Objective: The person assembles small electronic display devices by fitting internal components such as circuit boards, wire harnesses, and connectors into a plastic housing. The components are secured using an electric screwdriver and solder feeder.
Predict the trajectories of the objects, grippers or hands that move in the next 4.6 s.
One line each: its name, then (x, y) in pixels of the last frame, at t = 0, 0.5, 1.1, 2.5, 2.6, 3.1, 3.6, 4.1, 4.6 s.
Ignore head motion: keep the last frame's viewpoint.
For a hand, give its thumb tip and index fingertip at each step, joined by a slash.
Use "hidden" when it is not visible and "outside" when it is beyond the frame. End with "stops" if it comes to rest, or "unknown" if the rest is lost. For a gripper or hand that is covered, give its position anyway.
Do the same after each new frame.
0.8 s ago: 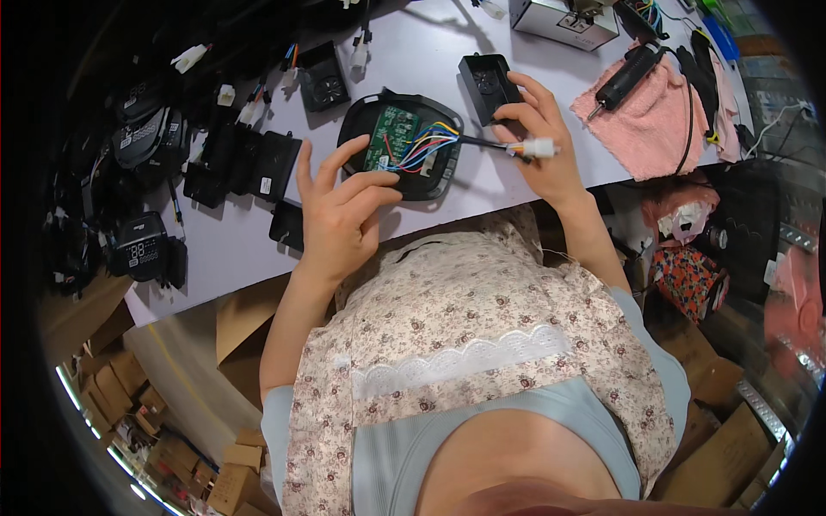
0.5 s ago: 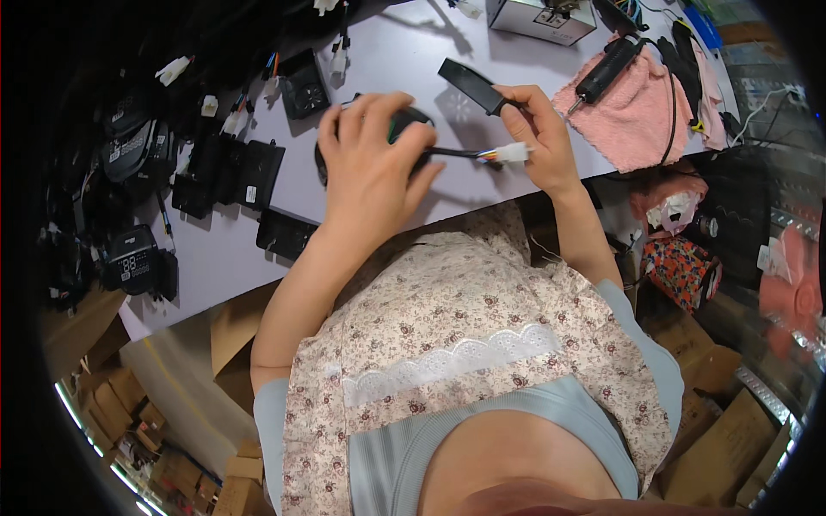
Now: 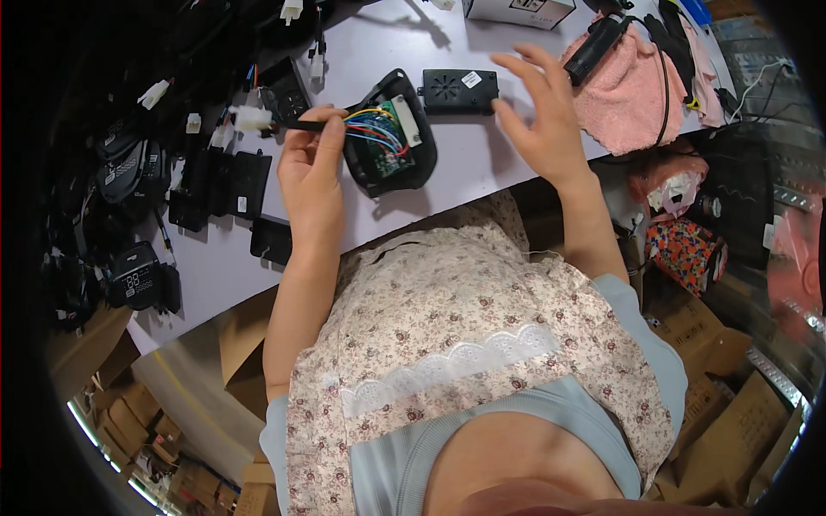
black display housing with circuit board and wire harness: (390, 135) (420, 158) (433, 151) (441, 142) (440, 143) (439, 145) (442, 140) (464, 152) (468, 151)
black rectangular cover with speaker grille: (460, 92) (448, 119) (411, 139) (416, 140) (416, 140) (411, 148) (422, 139) (451, 163) (464, 161)
left hand: (329, 121)/(334, 114) (381, 160)/(375, 151) (405, 186)/(394, 176) (399, 188)/(401, 175) (398, 192)/(402, 178) (408, 207)/(428, 178) (425, 193)/(388, 146) (422, 187)/(395, 139) (475, 242)/(472, 227)
right hand: (506, 101)/(508, 60) (463, 160)/(472, 100) (415, 179)/(424, 131) (420, 179)/(418, 136) (423, 177)/(419, 134) (432, 184)/(414, 138) (439, 181)/(427, 139) (461, 201)/(452, 163) (462, 192)/(466, 153)

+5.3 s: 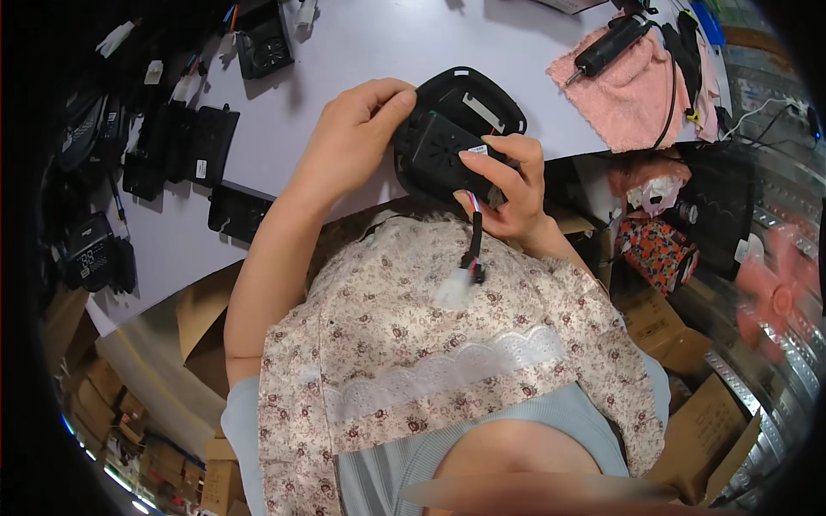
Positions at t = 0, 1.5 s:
black display housing with circuit board and wire harness: (460, 134) (385, 99)
black rectangular cover with speaker grille: (457, 157) (369, 123)
left hand: (412, 99)/(411, 106) (357, 131)/(341, 87)
right hand: (458, 191)/(461, 161) (408, 140)/(417, 87)

